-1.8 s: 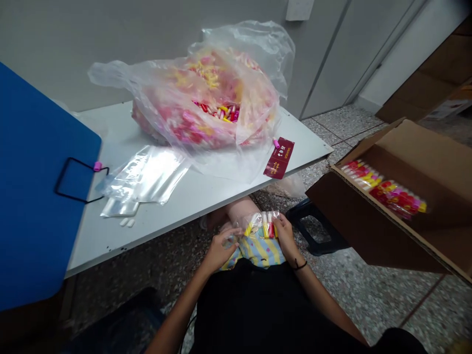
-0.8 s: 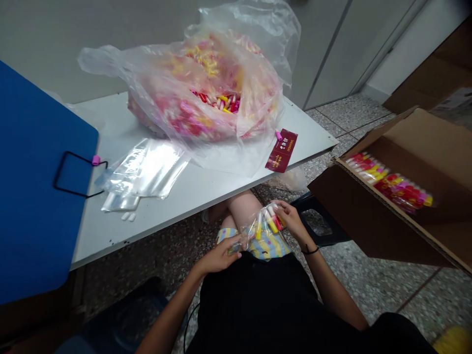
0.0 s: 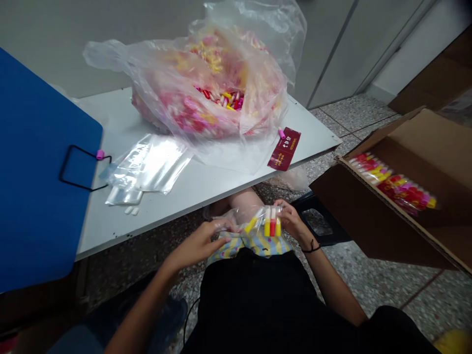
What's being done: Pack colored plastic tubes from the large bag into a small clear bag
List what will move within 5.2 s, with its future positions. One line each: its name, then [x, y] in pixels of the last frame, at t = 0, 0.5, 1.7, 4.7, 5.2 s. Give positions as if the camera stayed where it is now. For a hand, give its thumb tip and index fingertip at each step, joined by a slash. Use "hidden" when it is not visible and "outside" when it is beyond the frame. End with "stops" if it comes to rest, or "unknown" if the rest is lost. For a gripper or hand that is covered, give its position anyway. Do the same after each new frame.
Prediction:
small clear bag of tubes: [256, 224] [253, 220] [263, 211] [240, 204] [241, 206]
left hand: [233, 239]/[240, 237] [261, 223]/[259, 234] [257, 209]/[257, 202] [218, 82]/[216, 86] [226, 101]/[222, 102]
right hand: [277, 214]/[274, 207] [250, 223]/[247, 213] [275, 200]/[271, 199] [248, 190]/[246, 199] unknown

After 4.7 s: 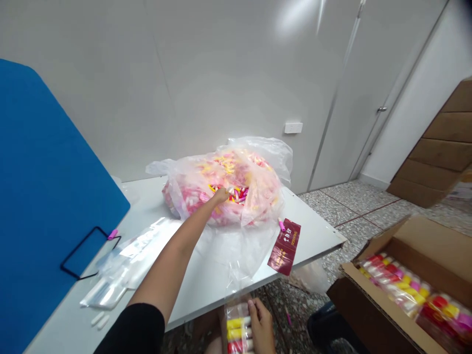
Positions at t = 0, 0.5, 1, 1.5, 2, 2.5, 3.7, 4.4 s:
small clear bag of tubes: [239, 326] [241, 329] [242, 333] [244, 342] outside outside outside outside
yellow and white tube: hidden hidden hidden hidden [217, 274] [233, 275] [233, 304] [261, 318]
red and white tube: hidden hidden hidden [214, 256] hidden hidden [211, 281] [211, 281]
red and white tube: hidden hidden hidden [208, 251] [206, 271] stops
left hand: [232, 186]/[231, 187] [238, 194]/[235, 195] [233, 197]/[232, 202] [214, 261]/[215, 254] [226, 275]/[228, 271] [239, 282]/[237, 278] [235, 311]/[243, 297] [260, 348]/[258, 326]

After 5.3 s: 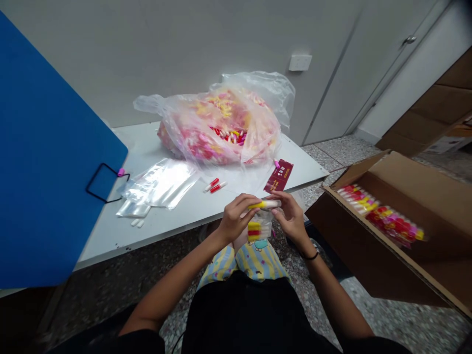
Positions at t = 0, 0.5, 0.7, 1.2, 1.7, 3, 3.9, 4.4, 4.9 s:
small clear bag of tubes: [259, 225] [263, 224] [263, 226] [259, 224] [258, 222] [265, 226] [267, 227] [242, 233] [266, 230]
yellow and white tube: [265, 205] [276, 196] [285, 192] [283, 189] [274, 198] [286, 189] [277, 196] [268, 192] [272, 191]
left hand: [258, 211]/[263, 203] [249, 212]/[258, 207] [257, 214]/[264, 212] [253, 218]/[253, 220] [251, 213]/[256, 217] [259, 209]/[262, 210] [268, 220]/[270, 214] [269, 217]/[272, 218] [264, 219]/[265, 230]
right hand: [272, 209]/[273, 193] [279, 203]/[278, 194] [285, 199]/[288, 191] [284, 198]/[286, 188] [277, 204]/[275, 196] [286, 198]/[288, 186] [279, 204]/[283, 193] [273, 198]/[273, 189] [276, 197]/[276, 190]

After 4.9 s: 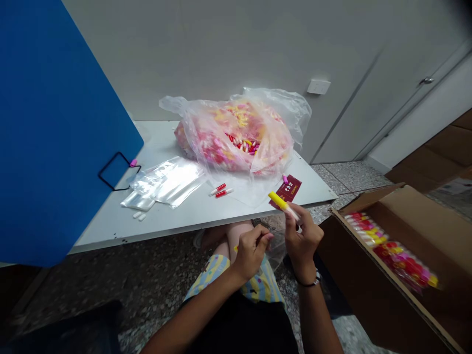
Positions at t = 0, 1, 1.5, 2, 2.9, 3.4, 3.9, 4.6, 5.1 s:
small clear bag of tubes: [271, 246] [280, 231] [272, 231] [273, 235] [258, 237] [259, 236] [260, 224] [264, 229] [257, 233]
yellow and white tube: [284, 206] [323, 220] [285, 225] [290, 230] [268, 224] [261, 226] [255, 228] [262, 229] [256, 234]
left hand: [271, 234]/[270, 245] [286, 235]/[288, 218] [284, 235]/[285, 221] [287, 238]/[287, 228] [279, 226]/[286, 223] [281, 227]/[286, 221] [262, 209]/[269, 214] [262, 222]/[262, 225] [254, 222]/[257, 226]
right hand: [287, 214]/[288, 206] [315, 226]/[343, 208] [292, 230]/[289, 208] [297, 234]/[301, 220] [282, 230]/[278, 222] [285, 230]/[285, 222] [279, 222]/[282, 211] [277, 220]/[271, 217] [270, 219]/[263, 221]

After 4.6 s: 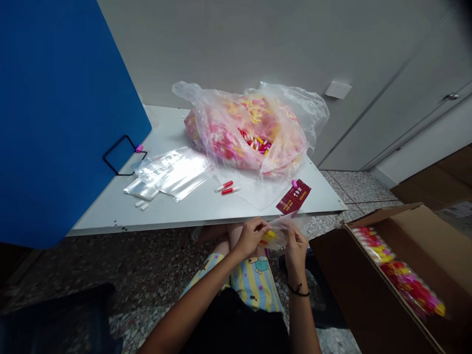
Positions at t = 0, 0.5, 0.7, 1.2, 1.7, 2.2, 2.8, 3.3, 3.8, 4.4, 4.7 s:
small clear bag of tubes: [275, 236] [268, 239] [263, 245] [231, 251] [231, 252] [253, 239] [237, 260] [237, 260] [237, 260] [257, 256] [263, 257]
yellow and white tube: [273, 236] [266, 240] [265, 243] [234, 248] [235, 251] [238, 255] [243, 260] [243, 260] [243, 260] hidden hidden
red and white tube: [230, 191] [230, 191] [230, 191] [230, 191] [239, 194] [285, 205] [253, 230] [263, 229] [271, 228] [278, 240] [287, 251]
red and white tube: [225, 186] [225, 186] [225, 186] [225, 186] [225, 186] [225, 186] [222, 219] [237, 189] [238, 188] stops
left hand: [271, 227]/[270, 229] [263, 226]/[265, 230] [264, 226]/[262, 237] [242, 230]/[238, 235] [241, 232]/[249, 238] [249, 234]/[252, 229] [215, 221]/[228, 210] [237, 193]/[239, 184] [237, 195]/[240, 186] [275, 243]/[271, 262] [284, 264]/[277, 275]
right hand: [287, 227]/[280, 222] [281, 225]/[271, 226] [280, 224]/[271, 223] [244, 197]/[237, 193] [237, 195]/[236, 194] [288, 201]/[291, 195] [252, 230]/[252, 222] [262, 231]/[264, 220] [271, 229]/[278, 223] [288, 230]/[285, 222] [318, 232]/[300, 246]

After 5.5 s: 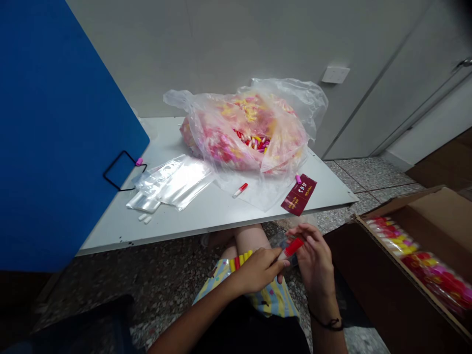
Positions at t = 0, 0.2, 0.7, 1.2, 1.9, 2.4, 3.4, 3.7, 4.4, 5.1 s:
small clear bag of tubes: [254, 260] [253, 257] [254, 260] [268, 254] [274, 251] [274, 251] [271, 252] [263, 259] [258, 266] [252, 265]
red and white tube: [290, 251] [286, 247] [283, 250] [288, 242] [301, 239] [286, 246] [269, 259] [269, 257] [269, 263] [276, 248]
left hand: [288, 262]/[283, 273] [287, 259]/[282, 272] [283, 260]/[278, 268] [283, 256]/[278, 243] [267, 245]/[273, 247] [267, 250]/[272, 240] [263, 252]/[267, 241] [258, 254]/[263, 241] [255, 249]/[261, 243] [245, 245]/[253, 243]
right hand: [309, 237]/[303, 228] [295, 242]/[290, 230] [289, 244]/[287, 239] [300, 236]/[299, 231] [311, 233]/[316, 230] [289, 238]/[290, 235] [292, 243]/[285, 244] [282, 250]/[278, 250] [278, 271]/[272, 261] [277, 236]/[276, 238]

